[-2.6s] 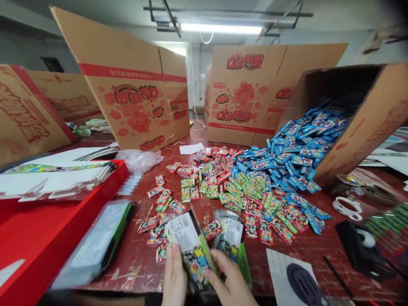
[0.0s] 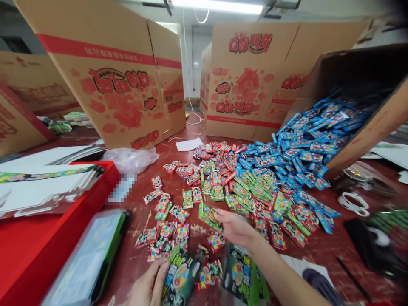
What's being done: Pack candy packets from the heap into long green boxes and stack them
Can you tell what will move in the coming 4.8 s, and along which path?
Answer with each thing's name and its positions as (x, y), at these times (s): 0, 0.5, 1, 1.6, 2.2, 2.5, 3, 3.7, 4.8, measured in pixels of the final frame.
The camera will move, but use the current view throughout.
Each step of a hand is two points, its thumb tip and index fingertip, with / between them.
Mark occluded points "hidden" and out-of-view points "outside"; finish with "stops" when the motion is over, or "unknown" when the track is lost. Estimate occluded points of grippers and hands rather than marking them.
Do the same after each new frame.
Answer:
long green candy box: (178, 279) (202, 299) (211, 295) (213, 299) (220, 290) (195, 303) (196, 294) (198, 283) (217, 290)
green candy packet: (210, 216) (230, 242) (239, 246) (236, 267) (225, 250) hidden hidden hidden hidden
red candy packet: (179, 213) (179, 213) (179, 213) (179, 213) (179, 213) (179, 213) (177, 207) (209, 230) (225, 234)
left hand: (166, 265)/(169, 261) (199, 265)/(201, 276) (211, 263)/(211, 270) (212, 261)/(211, 276) (214, 263)/(215, 274) (189, 269)/(192, 278) unknown
right hand: (212, 215)/(206, 212) (237, 239)/(237, 227) (242, 243)/(240, 232) (233, 252)/(230, 255) (231, 262)/(237, 259) (200, 264)/(199, 265) (176, 217)/(173, 199) (211, 232)/(209, 221) (231, 238)/(220, 227)

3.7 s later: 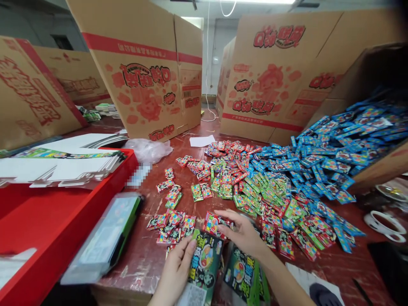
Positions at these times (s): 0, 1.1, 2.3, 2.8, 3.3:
long green candy box: (201, 270) (220, 279) hidden hidden hidden
red candy packet: (215, 225) (234, 232) hidden hidden hidden
left hand: (197, 241)/(202, 236) (215, 254)/(221, 247) unknown
right hand: (218, 227)/(216, 216) (237, 235)/(227, 223) (186, 170)/(187, 159) (204, 197)/(199, 187) (200, 221)/(196, 205)

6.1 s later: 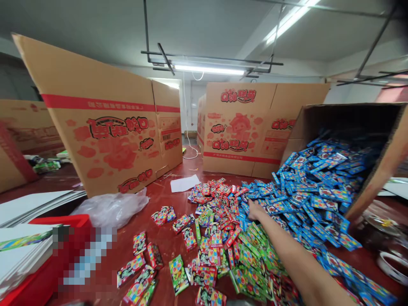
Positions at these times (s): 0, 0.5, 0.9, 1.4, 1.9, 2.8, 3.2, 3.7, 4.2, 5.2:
blue candy packet: (246, 209) (251, 217) (257, 293) outside outside hidden hidden hidden hidden hidden
right hand: (244, 208)/(246, 203) (256, 216)/(257, 220) (269, 280)/(258, 261) outside outside outside outside outside outside outside

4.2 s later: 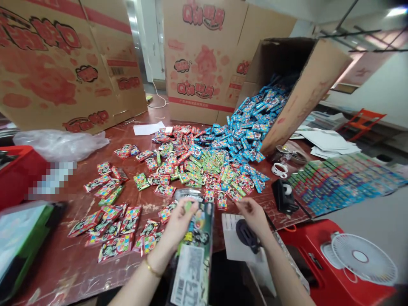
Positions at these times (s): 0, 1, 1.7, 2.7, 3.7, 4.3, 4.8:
long green candy box: (193, 251) (237, 253) (237, 253) (235, 252) (235, 258) (225, 258) (205, 231)
left hand: (199, 205)/(197, 204) (236, 221)/(233, 221) (235, 220)/(232, 221) (236, 228)/(235, 226) (236, 226)/(235, 225) (229, 216)/(232, 215) (188, 206)/(174, 194)
right hand: (233, 205)/(234, 204) (248, 209)/(247, 208) (258, 233)/(267, 222) (240, 214)/(232, 195) (246, 214)/(244, 201) (234, 221)/(235, 202) (220, 241)/(223, 214)

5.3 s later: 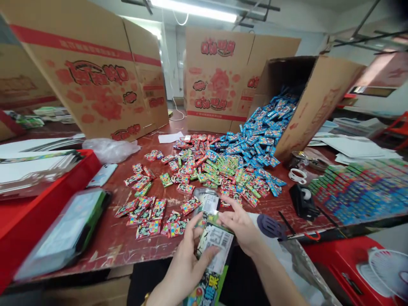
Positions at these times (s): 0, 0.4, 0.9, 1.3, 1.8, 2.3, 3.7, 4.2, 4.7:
long green candy box: (210, 259) (198, 290) (200, 287) (204, 290) (206, 286) (210, 286) (364, 188) hidden hidden
left hand: (214, 246)/(206, 220) (195, 258)/(186, 248) (197, 252)/(193, 246) (195, 245)/(199, 247) (210, 256)/(201, 248) (217, 252)/(208, 244) unknown
right hand: (223, 210)/(224, 196) (214, 249)/(225, 231) (211, 250)/(224, 226) (208, 242)/(213, 225) (216, 245)/(217, 242) (208, 241)/(212, 244) (358, 175)/(355, 168) (222, 202)/(218, 203) (203, 197)/(210, 199)

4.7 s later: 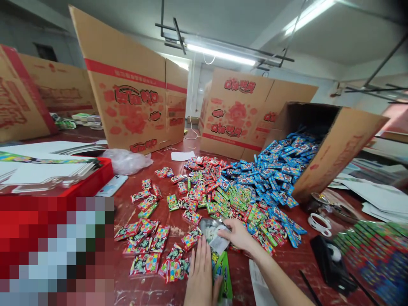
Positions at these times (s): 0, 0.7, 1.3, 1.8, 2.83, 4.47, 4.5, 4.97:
long green candy box: (215, 249) (207, 286) outside outside outside hidden hidden (152, 248)
green candy packet: (172, 202) (172, 202) (172, 202) (172, 202) (172, 202) (171, 203) (170, 203) (180, 207)
left hand: (217, 270)/(212, 244) (226, 274)/(230, 271) outside outside (231, 257)/(226, 265) unknown
right hand: (215, 234)/(222, 237) (236, 276)/(232, 274) outside outside outside (175, 209)/(165, 194) (174, 209)/(166, 194) (177, 218)/(179, 192)

